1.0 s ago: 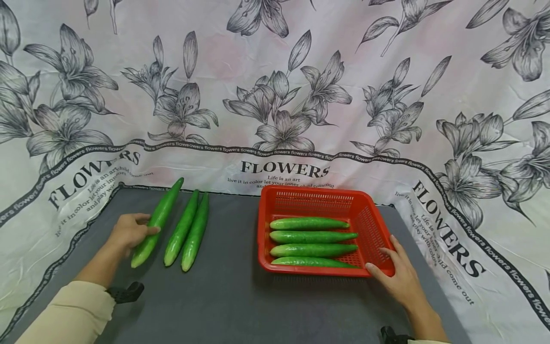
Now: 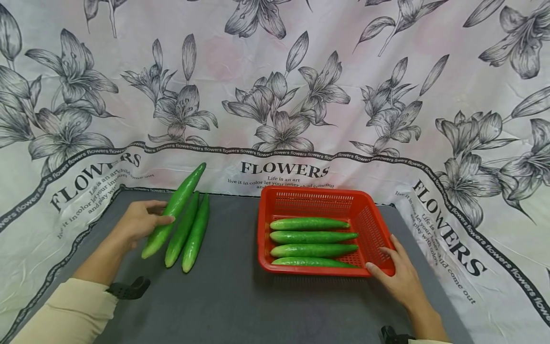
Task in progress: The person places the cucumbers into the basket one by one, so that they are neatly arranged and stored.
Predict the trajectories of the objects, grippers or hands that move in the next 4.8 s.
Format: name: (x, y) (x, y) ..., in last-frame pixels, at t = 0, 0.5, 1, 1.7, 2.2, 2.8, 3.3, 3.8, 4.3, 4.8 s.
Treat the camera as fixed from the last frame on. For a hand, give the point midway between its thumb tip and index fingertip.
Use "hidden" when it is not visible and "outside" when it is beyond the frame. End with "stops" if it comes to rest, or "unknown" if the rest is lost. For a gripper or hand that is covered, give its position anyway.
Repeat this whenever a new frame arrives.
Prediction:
green cucumber: (173, 210) (187, 206) (212, 201) (250, 192) (274, 195) (296, 200) (315, 202) (320, 203) (317, 203) (313, 205)
left hand: (179, 210) (191, 207) (212, 203) (249, 196) (274, 199) (290, 203) (305, 206) (314, 207) stops

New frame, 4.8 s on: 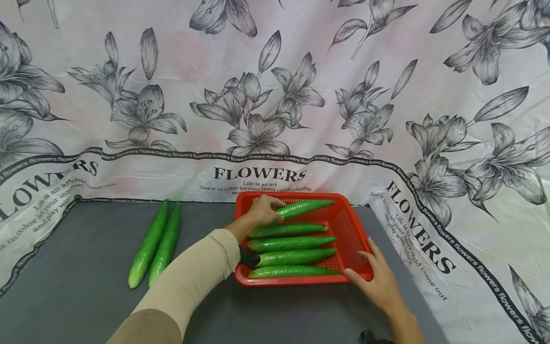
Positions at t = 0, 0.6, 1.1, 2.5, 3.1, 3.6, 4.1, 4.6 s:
green cucumber: (290, 210) (287, 215) (286, 218) stops
left hand: (289, 213) (286, 215) (282, 216) (288, 208) (292, 204) (292, 204) (288, 203) (274, 204)

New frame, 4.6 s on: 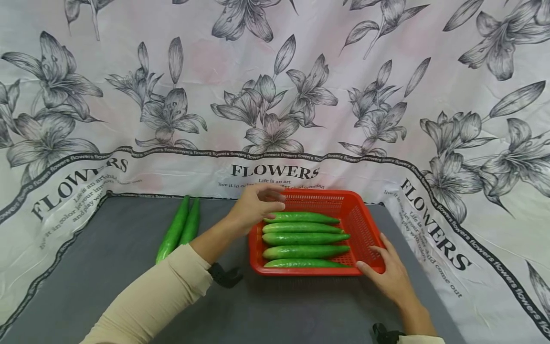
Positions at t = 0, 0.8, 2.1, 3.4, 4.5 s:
left hand: (289, 197) (246, 197) (196, 206) (177, 218) (178, 232)

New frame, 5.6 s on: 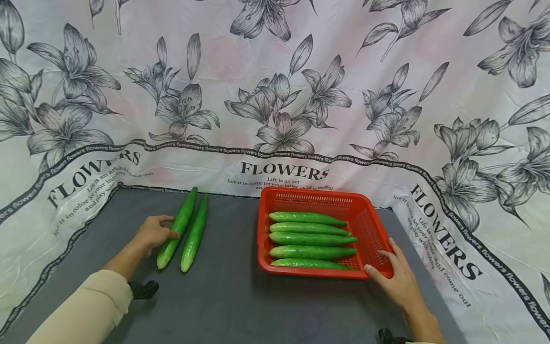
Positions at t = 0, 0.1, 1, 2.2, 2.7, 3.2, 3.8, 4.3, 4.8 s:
green cucumber: (178, 227) (178, 227) (188, 219) (209, 215) (225, 214) (243, 213) (264, 209) (285, 212) (305, 224)
left hand: (182, 227) (182, 226) (192, 218) (210, 215) (225, 217) (243, 215) (261, 212) (279, 214) (298, 225)

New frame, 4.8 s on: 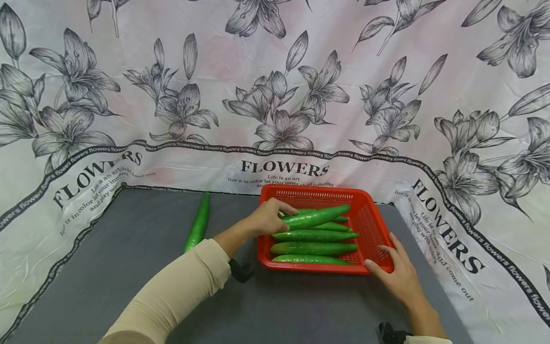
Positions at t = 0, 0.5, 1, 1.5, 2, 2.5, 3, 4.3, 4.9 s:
green cucumber: (303, 220) (317, 230) (320, 241) (316, 245) stops
left hand: (297, 221) (312, 230) (316, 240) (313, 244) (312, 247) (315, 235) (309, 216) (254, 199) (231, 199)

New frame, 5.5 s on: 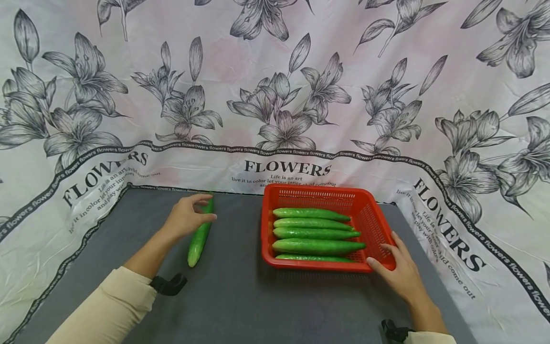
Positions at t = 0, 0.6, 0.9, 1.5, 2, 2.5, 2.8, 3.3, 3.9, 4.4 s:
green cucumber: (202, 231) (202, 231) (202, 231) (204, 228) (203, 227) (205, 226) (208, 222) (216, 212) (244, 204) (273, 196)
left hand: (219, 206) (209, 213) (207, 217) (209, 223) (208, 226) (209, 225) (212, 221) (220, 211) (237, 203) (262, 197)

